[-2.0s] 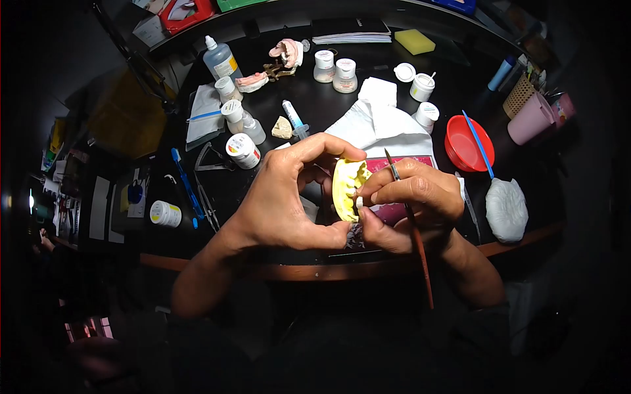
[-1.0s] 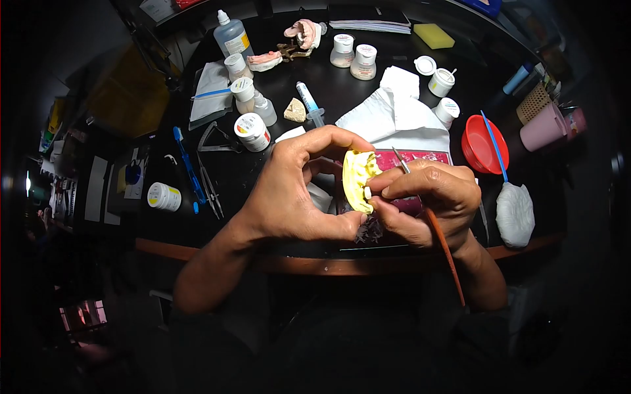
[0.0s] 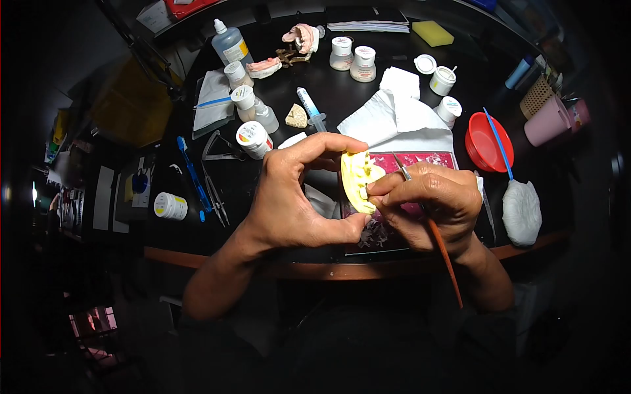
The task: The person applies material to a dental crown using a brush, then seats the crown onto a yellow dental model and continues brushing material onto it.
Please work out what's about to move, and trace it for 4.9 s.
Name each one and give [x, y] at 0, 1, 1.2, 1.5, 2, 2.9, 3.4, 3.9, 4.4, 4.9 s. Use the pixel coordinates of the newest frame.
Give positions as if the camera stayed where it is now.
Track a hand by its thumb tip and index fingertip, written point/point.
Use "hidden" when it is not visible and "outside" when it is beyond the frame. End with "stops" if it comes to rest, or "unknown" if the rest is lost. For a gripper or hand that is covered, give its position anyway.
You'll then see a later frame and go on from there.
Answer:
yellow dental model: [359, 180] [357, 176] [356, 176] [356, 176] [355, 177] [369, 184] [381, 171] [373, 155] [373, 167] [365, 173]
thin brush with reddish-brown handle: [435, 230] [428, 241] [429, 240] [428, 241] [428, 239] [455, 217] [463, 200] [447, 208] [440, 211] [441, 214]
left hand: [356, 222]/[362, 149] [367, 211]/[358, 140] [367, 211]/[358, 140] [367, 211]/[359, 139] [368, 212]/[356, 142] [366, 234]/[375, 147] [360, 206]/[375, 140] [359, 173]/[364, 138] [354, 179]/[365, 145] [350, 168]/[355, 138]
right hand: [384, 208]/[385, 199] [390, 217]/[387, 203] [391, 216]/[387, 202] [392, 217]/[387, 204] [393, 217]/[387, 205] [399, 181]/[416, 163] [397, 165]/[405, 149] [395, 168]/[416, 153] [388, 177]/[408, 161] [381, 186]/[398, 170]

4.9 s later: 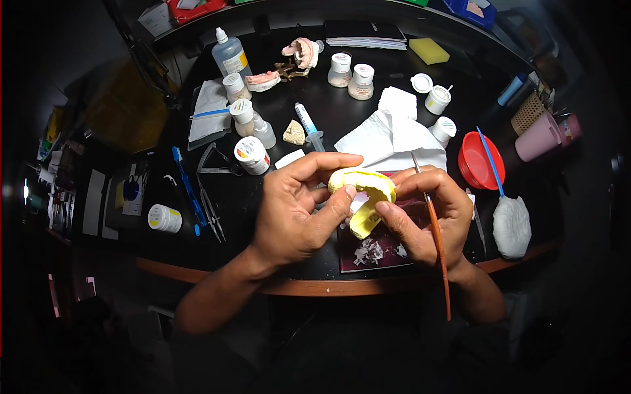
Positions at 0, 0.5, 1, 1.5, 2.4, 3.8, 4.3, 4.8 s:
yellow dental model: [365, 195] [362, 194] [362, 190] [363, 197] [337, 200] [332, 206] [333, 206] [339, 210]
thin brush with reddish-brown handle: [437, 234] [430, 240] [427, 243] [423, 253] [401, 140] [386, 182] [453, 144] [479, 131]
left hand: [351, 190]/[356, 160] [346, 182]/[355, 155] [345, 193]/[358, 162] [349, 189]/[365, 162] [324, 186]/[354, 172] [308, 148]/[340, 170] [313, 175]/[346, 169] [330, 196]/[351, 182]
right hand: [380, 207]/[396, 192] [369, 219]/[390, 200] [368, 224]/[388, 206] [366, 233]/[382, 210] [417, 165]/[424, 159] [417, 175]/[408, 149] [438, 152]/[440, 126] [455, 145]/[449, 128]

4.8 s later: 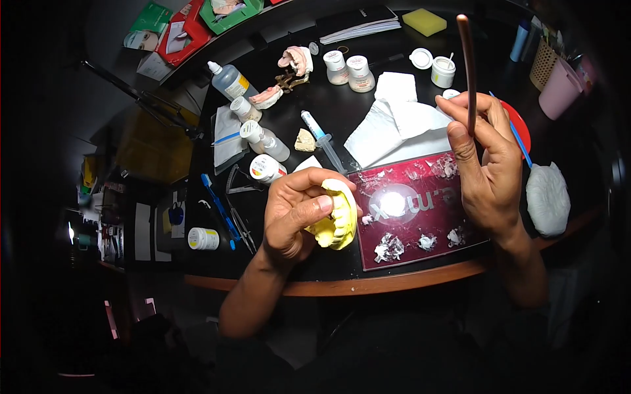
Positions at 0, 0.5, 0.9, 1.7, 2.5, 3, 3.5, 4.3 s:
yellow dental model: [336, 215] [341, 213] [348, 193] [367, 193] [369, 199] [365, 207] [365, 210] [316, 167]
thin brush with reddish-brown handle: [472, 98] [507, 106] [449, 231] [429, 231] [426, 229] [423, 230] [424, 231] [476, 233]
small white dental crown: hidden hidden hidden [359, 197] [363, 207] [363, 215] [362, 217] [306, 180]
left hand: [321, 204]/[349, 184] [319, 204]/[347, 181] [327, 185]/[340, 159] [360, 201]/[356, 171] [366, 209]/[371, 171] [370, 216]/[371, 178] [370, 219]/[369, 180] [316, 182]/[310, 145]
right hand: [447, 123]/[440, 104] [453, 131]/[443, 109] [381, 208]/[389, 178] [391, 205]/[391, 177] [390, 205]/[384, 175] [388, 209]/[380, 180] [390, 210]/[380, 182] [447, 212]/[439, 170]

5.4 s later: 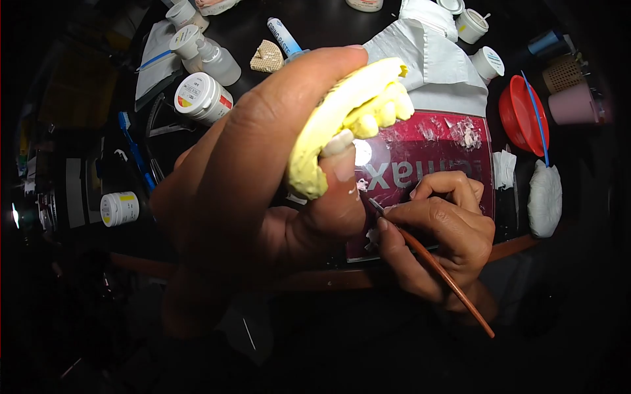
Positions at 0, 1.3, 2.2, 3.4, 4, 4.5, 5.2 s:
yellow dental model: [350, 113] [356, 111] [403, 154] [413, 161] [409, 159] stops
thin brush with reddish-brown handle: [432, 264] [438, 270] [455, 325] [457, 331] [450, 327] [444, 321] [443, 319]
small white dental crown: [337, 144] [341, 139] [382, 190] [390, 199] [385, 194] stops
left hand: [364, 170]/[319, 38] [344, 144]/[339, 53] [411, 200]/[398, 96] [411, 203]/[411, 99] [408, 200]/[402, 100] [411, 203]/[405, 99] [414, 213]/[402, 100]
right hand: [389, 226]/[392, 215] [395, 231]/[400, 226] [403, 281]/[437, 288] [418, 287]/[446, 291] [390, 295]/[424, 283] [390, 281]/[419, 283] [388, 281]/[419, 287]

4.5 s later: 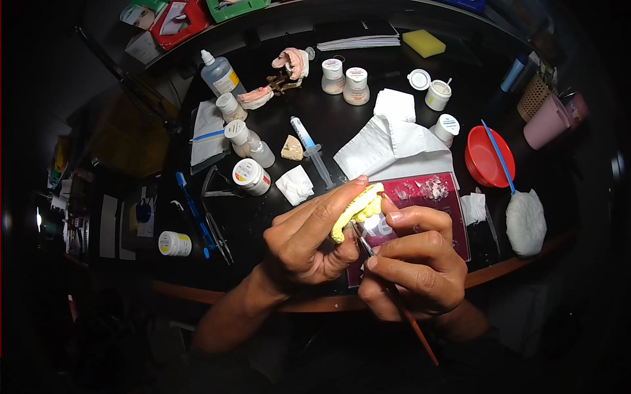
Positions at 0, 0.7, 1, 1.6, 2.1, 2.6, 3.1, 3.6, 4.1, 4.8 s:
yellow dental model: [358, 208] [358, 207] [358, 207] [359, 208] [359, 208] [359, 208] [322, 183] [325, 187] [329, 189] [350, 204]
thin brush with reddish-brown handle: [395, 295] [394, 294] [395, 294] [395, 294] [396, 295] [396, 295] [416, 287] [403, 285] [399, 285] [403, 296]
small white dental crown: [348, 225] [348, 224] [349, 224] [349, 224] [349, 225] [349, 225] [316, 199] [321, 201] [326, 203] [340, 222]
right hand: [360, 274]/[367, 264] [360, 275]/[367, 266] [359, 276]/[367, 265] [358, 274]/[365, 265] [360, 275]/[367, 266] [358, 276]/[366, 265] [386, 258]/[392, 252] [370, 259]/[376, 253] [367, 261]/[373, 253] [373, 274]/[388, 263]

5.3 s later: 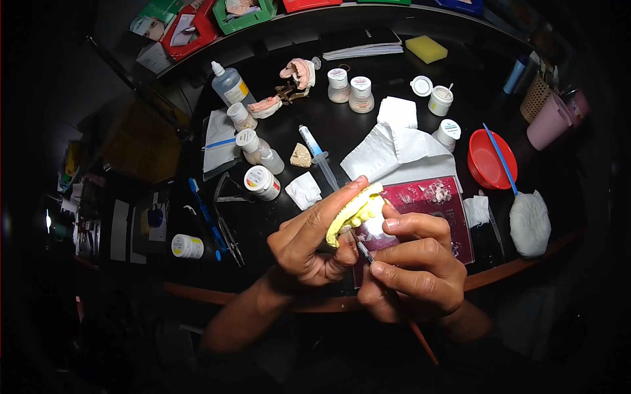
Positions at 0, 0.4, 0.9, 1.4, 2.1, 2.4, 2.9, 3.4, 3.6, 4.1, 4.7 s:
left hand: [364, 239]/[351, 180] [365, 240]/[352, 179] [362, 234]/[351, 180] [348, 231]/[348, 183] unknown

